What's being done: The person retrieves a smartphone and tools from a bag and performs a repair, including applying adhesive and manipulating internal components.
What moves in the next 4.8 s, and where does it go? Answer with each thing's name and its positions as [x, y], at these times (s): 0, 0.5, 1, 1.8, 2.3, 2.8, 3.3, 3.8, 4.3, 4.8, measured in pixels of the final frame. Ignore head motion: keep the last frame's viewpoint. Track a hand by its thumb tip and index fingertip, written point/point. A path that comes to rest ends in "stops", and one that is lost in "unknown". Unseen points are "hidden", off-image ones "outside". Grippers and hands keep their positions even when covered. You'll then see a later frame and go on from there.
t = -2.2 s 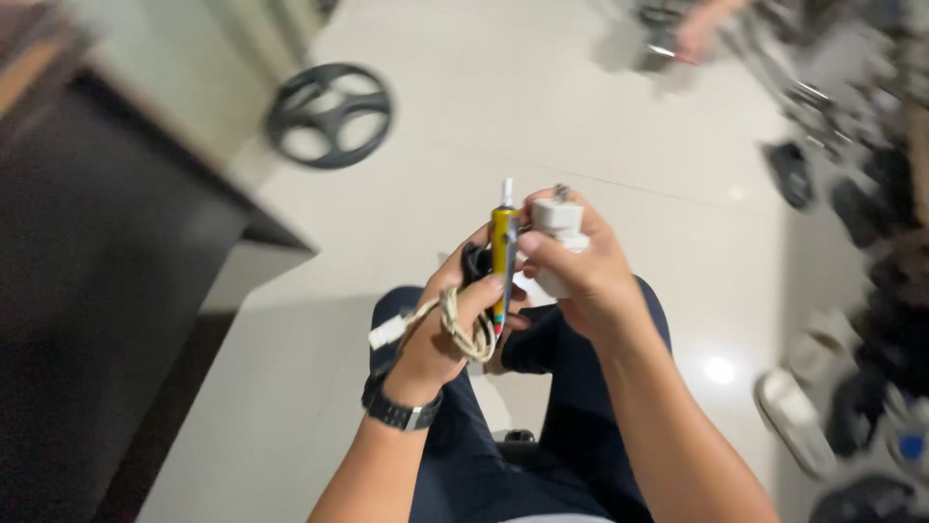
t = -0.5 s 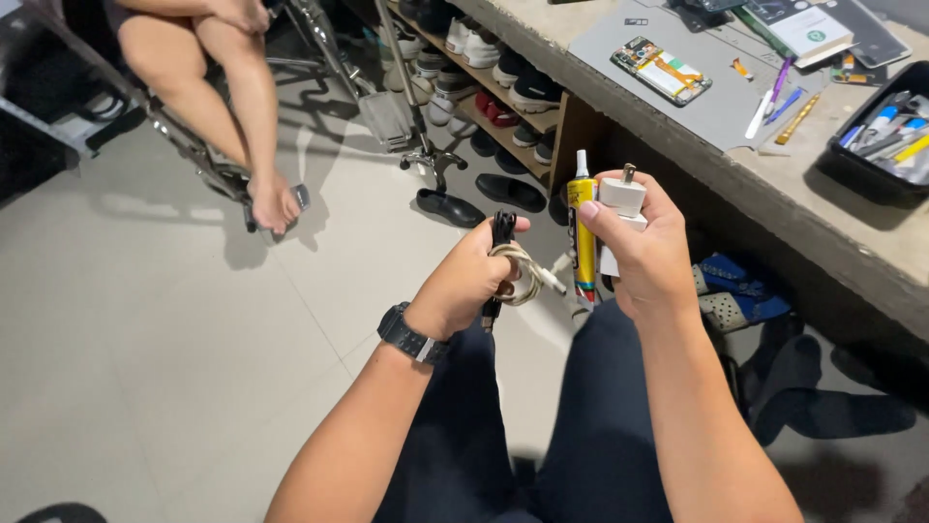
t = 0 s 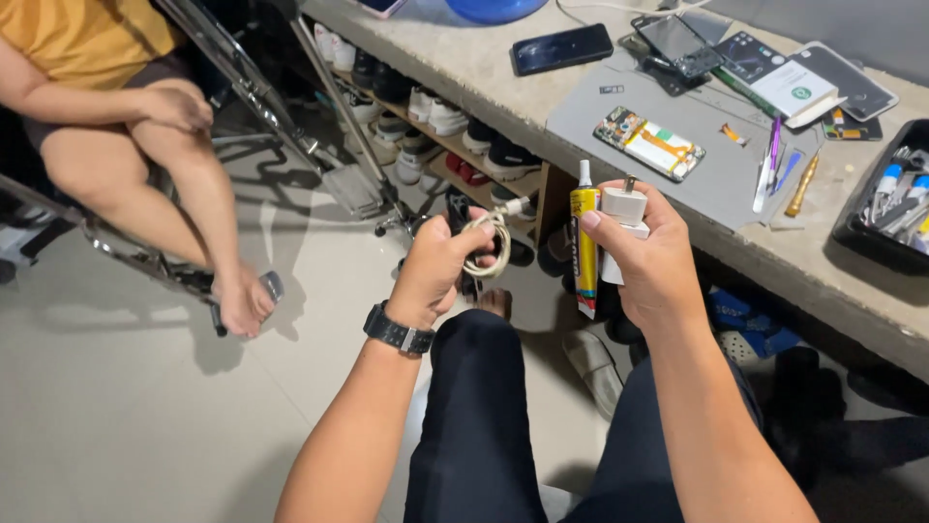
yellow and silver glue tube: [585, 240] [572, 158] [566, 129] [559, 87] [550, 97] stops
white charger with plug adapter: [623, 230] [597, 131] [538, 76] [595, 91] [604, 127] [586, 124] [542, 111] [541, 95] [597, 120] [642, 199]
coiled beige USB cable: [486, 244] [466, 88] [488, 50] [479, 8] [487, 37] [479, 16] [440, 39] [426, 31] stops
black USB cable: [459, 225] [448, 84] [479, 37] [465, 63] [465, 63] [465, 63] [465, 63] [468, 48] [549, 77] [620, 180]
left hand: [494, 228]/[489, 218] [462, 76]/[459, 88] [492, 36]/[473, 19] [531, 41]/[531, 19] [478, 34]/[478, 29] [464, 13]/[465, 17] [428, 33]/[424, 34] [472, 48]/[461, 36] [541, 68]/[548, 65] [605, 173]/[615, 164]
right hand: [578, 218]/[602, 192] [558, 122]/[587, 105] [538, 92]/[539, 59] [569, 106]/[593, 66] [599, 96]/[597, 99] [576, 95]/[579, 96] [536, 82]/[531, 87] [536, 64]/[532, 71] [572, 105]/[601, 94] [624, 179]/[647, 173]

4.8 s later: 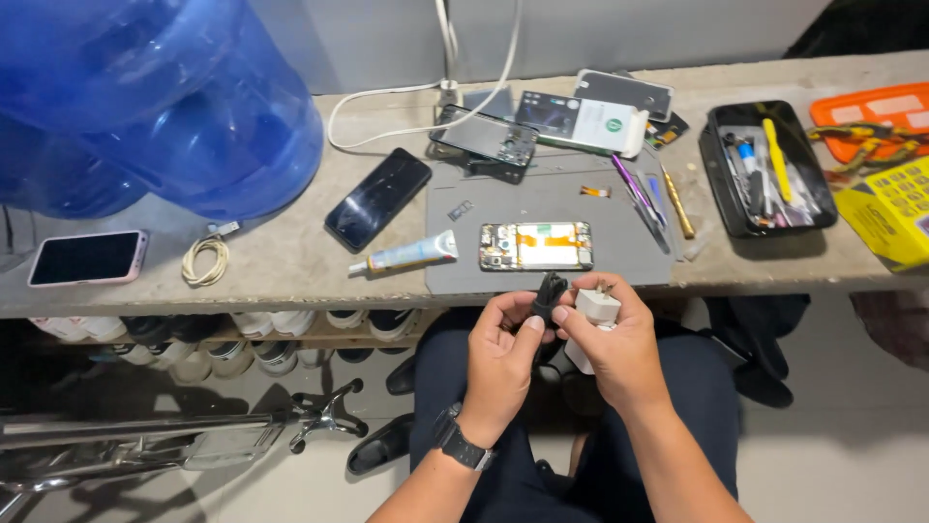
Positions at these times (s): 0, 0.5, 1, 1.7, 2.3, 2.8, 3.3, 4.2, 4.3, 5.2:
white charger with plug adapter: [591, 321] [629, 343] [610, 339] [571, 341] [565, 343] [573, 344] [577, 345] [615, 372] [627, 357] [629, 324]
black USB cable: [546, 302] [575, 320] [560, 336] [515, 335] [523, 339] [529, 333] [537, 326] [586, 365] [596, 350] [595, 307]
left hand: [538, 319]/[537, 299] [581, 344]/[570, 319] [556, 343]/[549, 311] [521, 353]/[528, 331] [515, 338]/[516, 317] [517, 335]/[520, 313] [529, 342]/[534, 320] [532, 330]/[530, 301] [561, 358]/[578, 341] outside
right hand: [559, 310]/[573, 291] [589, 328]/[608, 303] [569, 331]/[582, 303] [528, 339]/[544, 307] [526, 353]/[539, 316] [535, 354]/[543, 322] [545, 355]/[552, 319] [593, 356]/[580, 322] [609, 336]/[606, 305] [604, 305]/[605, 272]

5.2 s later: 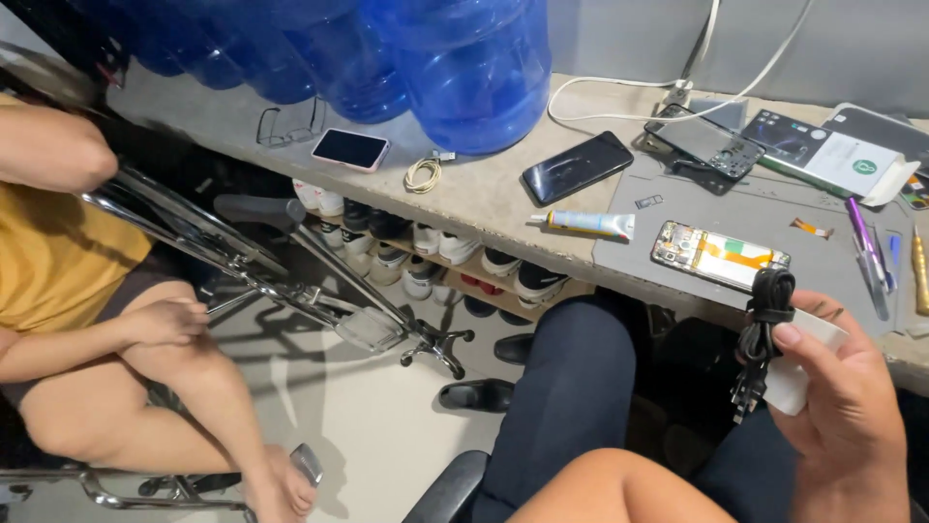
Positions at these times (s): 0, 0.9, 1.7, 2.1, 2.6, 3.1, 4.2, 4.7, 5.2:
white charger with plug adapter: [798, 360] [831, 368] [808, 365] [789, 362] [845, 376] [866, 364] [771, 378] [872, 398] [795, 393]
black USB cable: [761, 334] [792, 341] [744, 335] [731, 333] [722, 387] [703, 347] [709, 349] [736, 364] [743, 335]
left hand: [131, 332]/[133, 325] [468, 381]/[474, 382] [762, 347]/[776, 315] [720, 341]/[735, 299] [720, 405]/[735, 404] [706, 352]/[722, 313] [687, 368]/[722, 313] [709, 344]/[726, 357] [736, 357]/[753, 354]
right hand: [776, 329]/[790, 301] [796, 330]/[822, 305] [767, 337]/[796, 304] [747, 334]/[774, 311] [780, 336]/[828, 323] [798, 345]/[843, 333] [737, 369]/[743, 342] [822, 377]/[843, 351] [738, 378]/[764, 356]

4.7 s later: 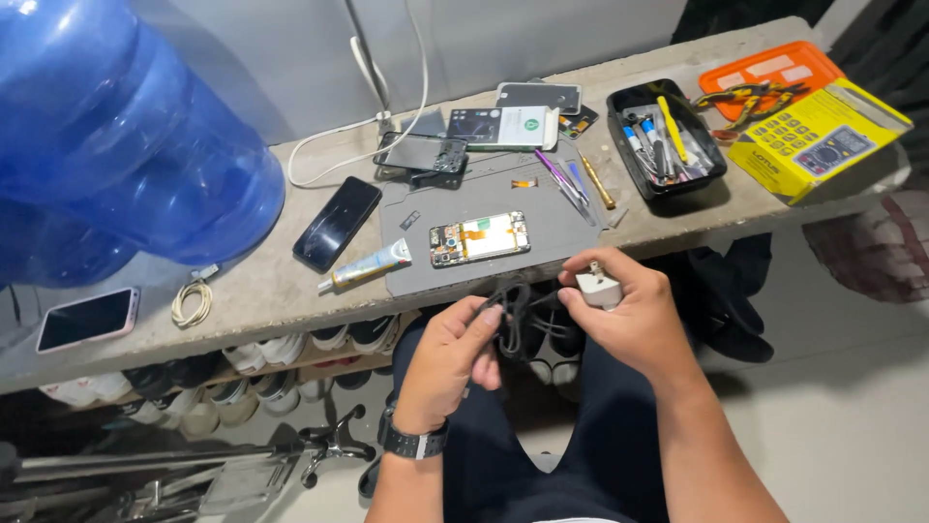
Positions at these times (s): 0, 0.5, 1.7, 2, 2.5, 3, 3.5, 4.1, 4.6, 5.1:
white charger with plug adapter: [598, 289] [555, 316] [560, 307] [551, 301] [544, 304] [476, 354] [430, 332] [475, 333] [364, 325] [317, 333]
black USB cable: [517, 317] [504, 294] [498, 315] [517, 341] [525, 338] [531, 335] [555, 321] [531, 350] [503, 312] [479, 316]
left hand: [493, 312]/[513, 313] [509, 314]/[521, 302] [526, 359]/[472, 269] [501, 290]/[523, 288] [575, 318]/[543, 271] [505, 381]/[491, 364] [449, 353]/[453, 314] [493, 332]/[501, 301] [376, 321]/[382, 292] [313, 336]/[328, 303]
right hand: [567, 292]/[566, 267] [519, 328]/[523, 302] [520, 305]/[537, 254] [519, 311]/[525, 276] [588, 267]/[541, 244] [595, 265]/[595, 268] [604, 286]/[584, 284] [561, 346]/[551, 343] [591, 311]/[576, 300] [581, 310]/[574, 314]

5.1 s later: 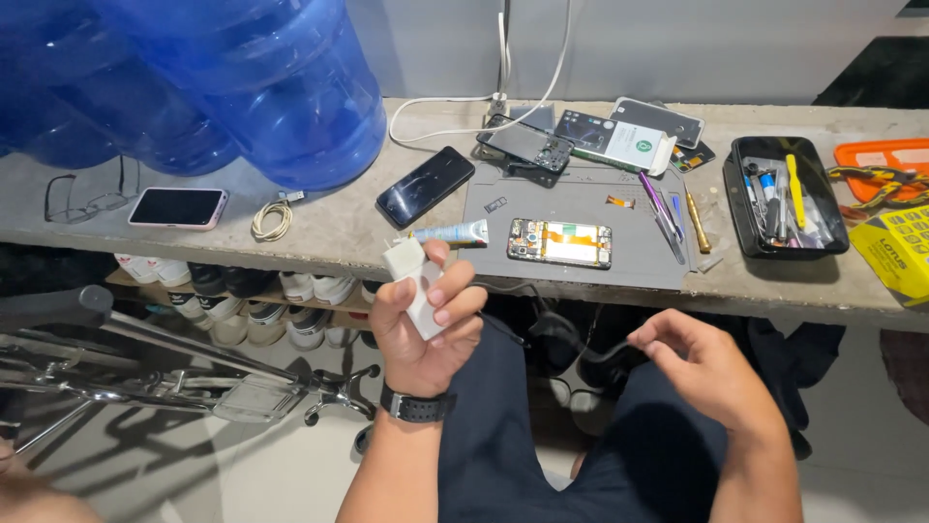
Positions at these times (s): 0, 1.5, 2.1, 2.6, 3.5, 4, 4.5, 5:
white charger with plug adapter: [417, 286] [396, 307] [420, 304] [466, 299] [503, 284] [492, 281] [507, 289] [513, 292]
black USB cable: [559, 320] [560, 327] [541, 351] [568, 371] [559, 303] [545, 316] [549, 322] [580, 310]
left hand: [411, 288]/[435, 261] [390, 314]/[419, 286] [417, 308]/[446, 278] [466, 282]/[491, 281] [485, 260]/[512, 265] [503, 276]/[501, 258] [523, 294]/[511, 260] [540, 297]/[514, 276]
right hand: [651, 346]/[642, 347] [638, 308]/[662, 279] [591, 327]/[597, 297] [606, 357]/[560, 338] [571, 311]/[559, 299] [555, 317]/[549, 313] [552, 323]/[550, 330] [525, 325]/[537, 275]

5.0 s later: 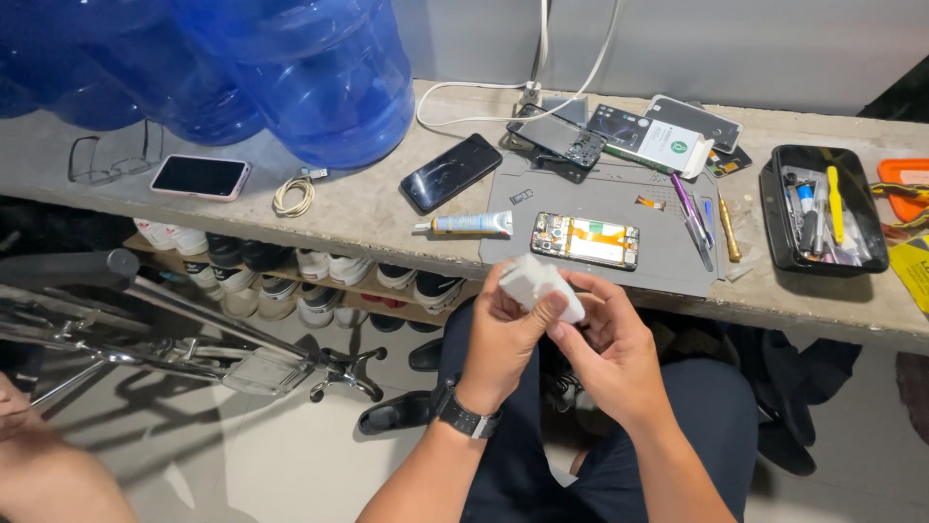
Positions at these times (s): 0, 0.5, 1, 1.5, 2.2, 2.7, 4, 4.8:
white charger with plug adapter: [541, 289] [668, 188] [730, 127] [744, 149] [722, 169] [617, 129] [551, 110] [534, 121]
black USB cable: [611, 313] [647, 303] [716, 267] [745, 262] [732, 268] [661, 201] [588, 188] [560, 203]
dark disassembled phone frame: [556, 135] [556, 135] [556, 135] [583, 140] [653, 115] [623, 94] stops
white power cord: [502, 121] [502, 121] [502, 121] [502, 121] [502, 121] [505, 99] [522, 42] [508, 94]
left hand: [569, 296]/[543, 273] [626, 405]/[627, 367] [535, 184]/[546, 179] [556, 154]/[554, 159] [641, 162]/[648, 161] [520, 143]/[529, 109] [519, 96]/[521, 50] [544, 210]/[537, 195]
right hand: [552, 324]/[568, 275] [672, 221]/[689, 184] [769, 151]/[757, 129] [777, 170]/[766, 153] [736, 233]/[741, 165] [629, 140]/[632, 118] [549, 122]/[558, 101] [541, 140]/[555, 110]

